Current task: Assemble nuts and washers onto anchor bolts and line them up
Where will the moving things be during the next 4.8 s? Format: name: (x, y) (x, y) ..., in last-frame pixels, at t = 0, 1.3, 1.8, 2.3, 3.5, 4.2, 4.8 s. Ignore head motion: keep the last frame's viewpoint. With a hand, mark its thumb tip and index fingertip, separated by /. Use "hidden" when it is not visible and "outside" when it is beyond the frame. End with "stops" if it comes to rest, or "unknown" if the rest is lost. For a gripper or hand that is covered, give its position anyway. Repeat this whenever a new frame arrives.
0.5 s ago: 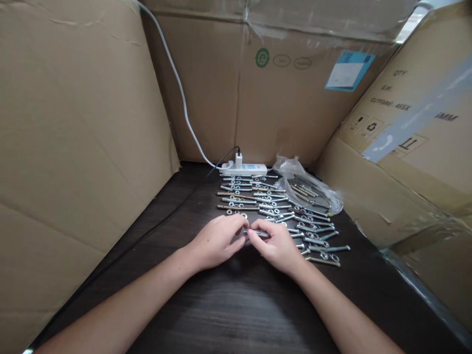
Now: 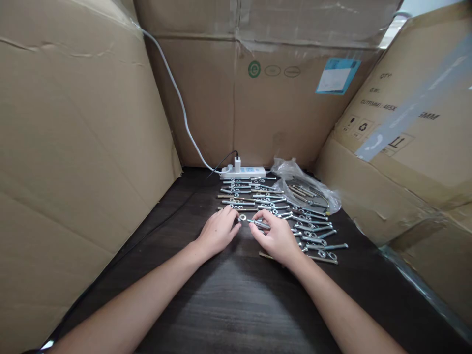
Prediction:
left hand: (240, 226)/(240, 222) (243, 228)/(243, 238) (240, 234)/(246, 221) (241, 225)/(244, 229) (244, 226)/(244, 234) (244, 225)/(246, 226) (245, 231)/(248, 233)
right hand: (252, 225)/(253, 224) (247, 235)/(248, 231) (248, 234)/(247, 230) (248, 235)/(247, 230) (250, 233)/(250, 231) stops

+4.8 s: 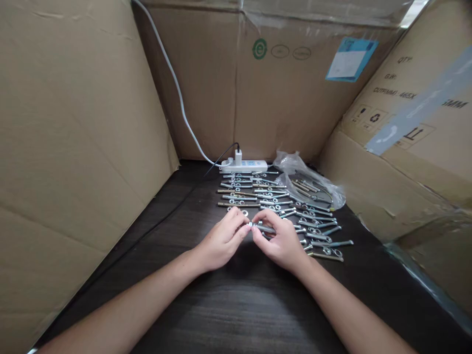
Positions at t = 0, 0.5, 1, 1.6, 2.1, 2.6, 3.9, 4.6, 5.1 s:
silver anchor bolt: (263, 228) (264, 228) (262, 229) (260, 231) (281, 206) hidden hidden hidden hidden
gold anchor bolt: (238, 205) (238, 205) (238, 205) (238, 205) (238, 205) (237, 204) (241, 212) (241, 224) (240, 225)
left hand: (248, 229)/(252, 231) (246, 228)/(249, 217) (247, 231)/(250, 230) (251, 237)/(250, 236) (232, 214)/(235, 209) (217, 208)/(222, 203) (229, 210)/(236, 206) (232, 212)/(233, 219) (230, 211)/(222, 225)
right hand: (255, 230)/(255, 227) (255, 230)/(255, 226) (265, 223)/(257, 226) (262, 223)/(255, 227) (278, 205)/(275, 205) (320, 195)/(317, 196) (248, 216)/(248, 219) (242, 231)/(248, 241) (244, 231)/(243, 239)

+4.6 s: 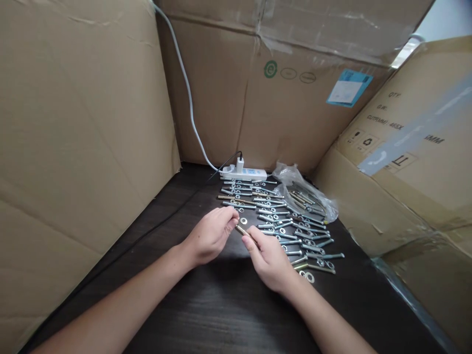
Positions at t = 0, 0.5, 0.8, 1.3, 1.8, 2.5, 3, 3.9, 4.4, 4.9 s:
gold anchor bolt: (244, 232) (243, 233) (250, 239) (263, 227) (263, 225) (264, 226) (263, 225) (260, 230) (256, 234) (258, 234)
small split lock washer: (237, 217) (237, 217) (237, 217) (237, 217) (235, 224) (242, 234) (242, 234) (240, 234) (245, 228) (249, 228)
left hand: (237, 220)/(237, 227) (234, 219)/(226, 232) (242, 228)/(235, 240) (232, 224)/(241, 215) (235, 225)/(237, 223) (234, 227)/(238, 226) (234, 231)/(239, 226) (242, 233)/(241, 234) (244, 227)/(245, 230) (244, 228)/(248, 230)
right hand: (245, 239)/(250, 250) (247, 240)/(245, 247) (243, 242)/(237, 238) (258, 226)/(253, 226) (258, 226)/(254, 225) (258, 226)/(254, 224) (258, 227)/(253, 224) (254, 230)/(251, 229) (250, 236)/(245, 233) (251, 234)/(246, 230)

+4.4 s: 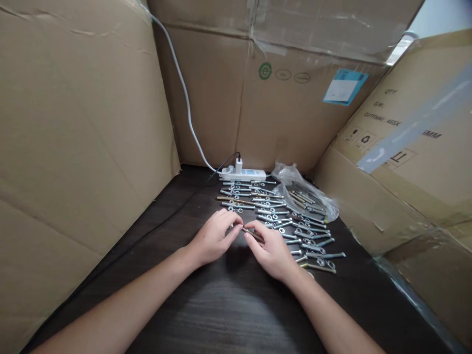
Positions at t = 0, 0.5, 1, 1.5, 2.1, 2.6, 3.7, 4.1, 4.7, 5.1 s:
gold anchor bolt: (254, 234) (256, 234) (257, 234) (259, 234) (258, 234) (256, 236) (250, 240) (248, 243) (243, 240) (252, 235)
steel hex nut: hidden hidden hidden hidden hidden hidden hidden (225, 235) (224, 251) (223, 263)
left hand: (242, 227)/(243, 230) (241, 228)/(245, 230) (232, 225)/(236, 220) (236, 229)/(236, 224) (237, 221)/(237, 225) (245, 228)/(240, 235) (240, 226)/(239, 235) (228, 223)/(228, 223) (230, 220)/(226, 225) (242, 232)/(236, 240)
right hand: (247, 236)/(243, 233) (248, 234)/(244, 230) (249, 235)/(247, 235) (250, 234)/(248, 234) (248, 233)/(245, 233) (246, 235)/(240, 225) (242, 241)/(239, 221) (239, 245)/(237, 226) (240, 244)/(239, 219) (246, 238)/(242, 223)

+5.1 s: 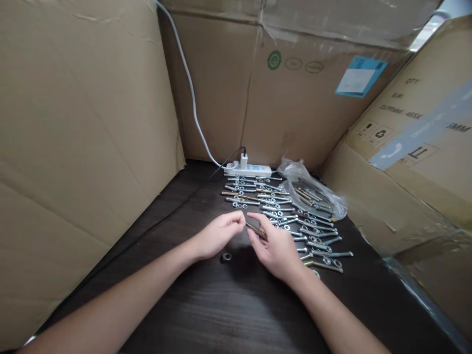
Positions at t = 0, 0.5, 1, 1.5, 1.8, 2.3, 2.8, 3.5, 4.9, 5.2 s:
gold anchor bolt: (256, 230) (257, 231) (256, 232) (257, 240) (258, 237) (257, 236) (255, 234) (255, 234) (264, 229) (259, 236)
flat silver washer: hidden hidden hidden (244, 232) (245, 230) (247, 232) (248, 231) (249, 231) (260, 227) (252, 233)
steel hex nut: (226, 258) (231, 221) stops
left hand: (247, 228)/(240, 234) (226, 259)/(229, 261) (237, 234)/(233, 238) (248, 227)/(238, 232) (246, 224)/(241, 228) (243, 227)/(241, 226) (238, 224)/(241, 225) (243, 229)/(246, 229) (237, 220)/(243, 215) (232, 226)/(234, 221)
right hand: (250, 233)/(246, 218) (250, 234)/(248, 230) (249, 235)/(246, 231) (247, 242)/(242, 238) (248, 238)/(245, 226) (244, 241)/(242, 229) (244, 237)/(245, 233) (245, 236)/(245, 231) (253, 232)/(253, 230) (247, 238)/(249, 236)

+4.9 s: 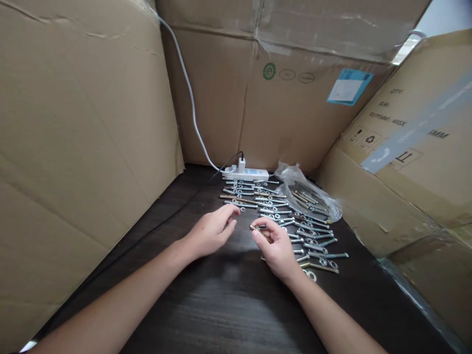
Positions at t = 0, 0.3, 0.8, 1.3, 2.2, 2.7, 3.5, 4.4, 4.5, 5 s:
steel hex nut: hidden (230, 224) (245, 229) stops
left hand: (235, 223)/(241, 217) (231, 228)/(233, 224) (247, 225)/(247, 228) (249, 229)/(251, 223) (246, 227)/(243, 237) (242, 222)/(241, 230) (246, 228)/(237, 242) (247, 227)/(236, 243) (247, 227)/(237, 243) (246, 229)/(247, 237)

